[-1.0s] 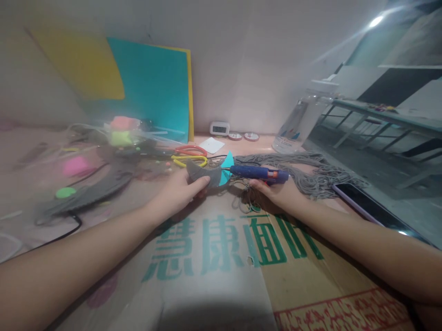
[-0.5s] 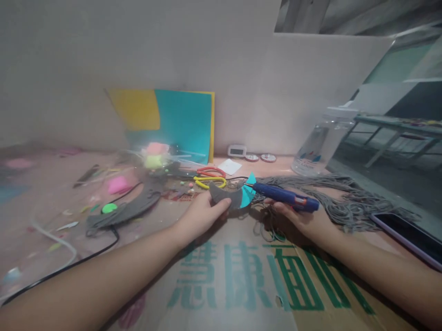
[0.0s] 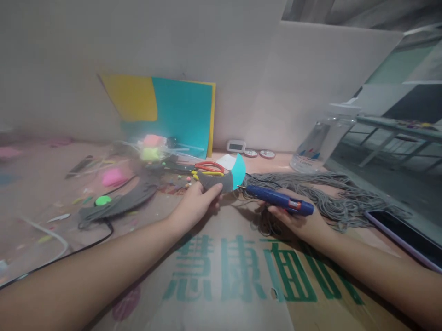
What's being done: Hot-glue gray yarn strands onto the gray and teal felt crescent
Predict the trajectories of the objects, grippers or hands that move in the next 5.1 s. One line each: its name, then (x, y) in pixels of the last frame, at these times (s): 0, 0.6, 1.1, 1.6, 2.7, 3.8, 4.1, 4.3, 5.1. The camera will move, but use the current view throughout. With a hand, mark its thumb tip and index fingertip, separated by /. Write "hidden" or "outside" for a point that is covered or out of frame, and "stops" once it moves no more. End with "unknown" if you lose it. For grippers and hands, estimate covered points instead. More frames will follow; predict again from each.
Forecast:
gray and teal felt crescent: (225, 183) (230, 187) (238, 196) (235, 188) (227, 184) (234, 202) (235, 202) (237, 203) (246, 212)
dark blue hot glue gun: (281, 200) (291, 185) (255, 146) (243, 154) stops
gray yarn strand: (262, 222) (262, 222) (262, 222) (262, 222) (261, 217) (258, 216) (259, 213) (253, 187) (256, 188)
left hand: (225, 185)/(220, 194) (226, 189)/(220, 203) (231, 198)/(225, 209) (229, 191)/(224, 202) (227, 187)/(221, 200) (236, 204)/(240, 191) (236, 202)/(237, 193) (235, 204)/(233, 200) (242, 213)/(238, 213)
right hand: (266, 207)/(267, 207) (277, 189)/(275, 193) (250, 152)/(253, 149) (247, 144)/(252, 141) (250, 183)/(242, 183) (249, 199)/(253, 199) (257, 191)/(254, 193) (256, 185)/(254, 188) (257, 179)/(256, 182)

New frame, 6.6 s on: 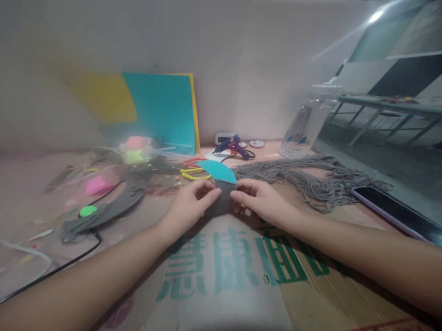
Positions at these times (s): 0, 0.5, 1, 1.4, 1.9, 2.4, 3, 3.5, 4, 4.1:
left hand: (221, 190)/(215, 196) (218, 194)/(217, 182) (219, 189)/(215, 197) (221, 189)/(218, 196) (226, 195)/(216, 204) (219, 186)/(218, 198) (221, 188)/(218, 193) (218, 181)/(215, 182) (211, 179)/(212, 184) (211, 181)/(212, 185)
right hand: (229, 194)/(227, 194) (229, 194)/(229, 197) (229, 195)/(224, 192) (232, 192)/(236, 181) (233, 193)/(237, 181) (233, 191)/(231, 180) (231, 188)/(228, 185) stops

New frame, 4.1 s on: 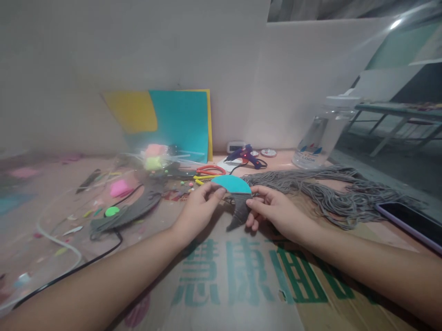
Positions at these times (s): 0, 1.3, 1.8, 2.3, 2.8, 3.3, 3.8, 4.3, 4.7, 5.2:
left hand: (225, 189)/(225, 193) (226, 190)/(227, 202) (225, 192)/(220, 207) (236, 200)/(229, 203) (234, 201)/(232, 202) (232, 198)/(231, 199) (229, 194)/(226, 191) (232, 197)/(228, 186) (232, 197)/(226, 198) (236, 202)/(234, 199)
right hand: (243, 201)/(241, 196) (245, 194)/(247, 203) (246, 193)/(247, 202) (249, 190)/(252, 195) (248, 193)/(250, 195) (249, 190)/(250, 196) stops

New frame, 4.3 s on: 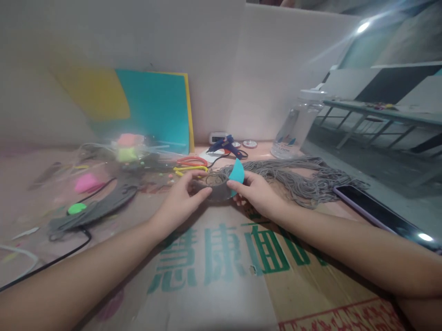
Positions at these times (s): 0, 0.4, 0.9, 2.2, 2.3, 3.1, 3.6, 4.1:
gray and teal felt crescent: (221, 191) (220, 191) (221, 191) (213, 197) (212, 197) (213, 198) (217, 174) (198, 193)
yellow-green clay packet: (126, 154) (126, 154) (126, 154) (126, 154) (126, 154) (112, 138) (121, 153) (121, 153)
left hand: (211, 187)/(208, 177) (211, 187)/(207, 188) (215, 191)/(214, 189) (116, 141)/(126, 135) (123, 148)/(132, 141) (121, 135)/(113, 138) (186, 140)/(190, 166) (212, 188)/(216, 188)
right hand: (225, 182)/(231, 185) (227, 180)/(228, 186) (226, 180)/(229, 187) (230, 177)/(230, 180) (230, 176)/(230, 181) (229, 177)/(229, 182) (244, 161)/(240, 163) (238, 194)/(226, 189)

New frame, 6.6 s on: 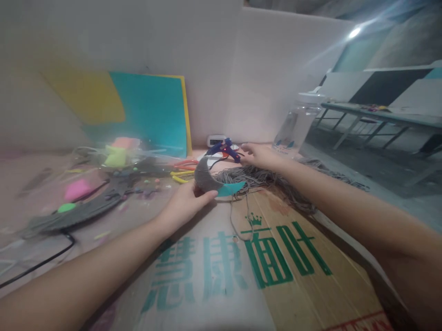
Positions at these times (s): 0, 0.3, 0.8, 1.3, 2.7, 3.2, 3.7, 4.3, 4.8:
dark blue hot glue gun: (224, 148) (222, 148) (246, 144) (262, 186) (258, 187) (258, 187) (258, 187) (266, 169) (241, 131)
right hand: (240, 160)/(240, 150) (225, 157)/(227, 153) (241, 157)/(237, 149) (251, 194)/(254, 192) (246, 194)/(256, 195) (246, 195)/(255, 194) (245, 194)/(256, 194) (256, 176)/(257, 186) (238, 138)/(241, 136)

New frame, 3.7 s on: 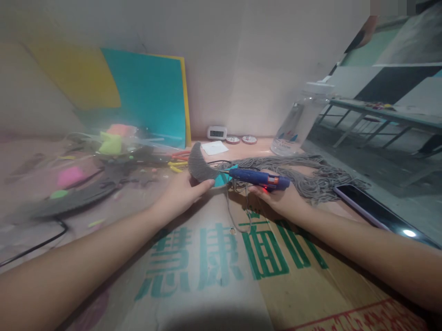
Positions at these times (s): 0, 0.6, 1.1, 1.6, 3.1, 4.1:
gray and teal felt crescent: (207, 174) (209, 176) (211, 177) (209, 173) (215, 184) (218, 196)
dark blue hot glue gun: (259, 178) (269, 160) (244, 120) (226, 140) (230, 141) (230, 141)
gray yarn strand: (233, 219) (234, 220) (234, 221) (232, 218) (233, 178) (232, 196)
left hand: (214, 181)/(211, 181) (215, 182)/(214, 179) (217, 183)/(215, 182) (214, 179)/(214, 181) (218, 192)/(216, 193) (221, 200)/(224, 193)
right hand: (245, 186)/(256, 186) (257, 167)/(258, 178) (240, 128)/(244, 126) (228, 147)/(231, 145) (237, 171)/(237, 175) (227, 187)/(227, 193)

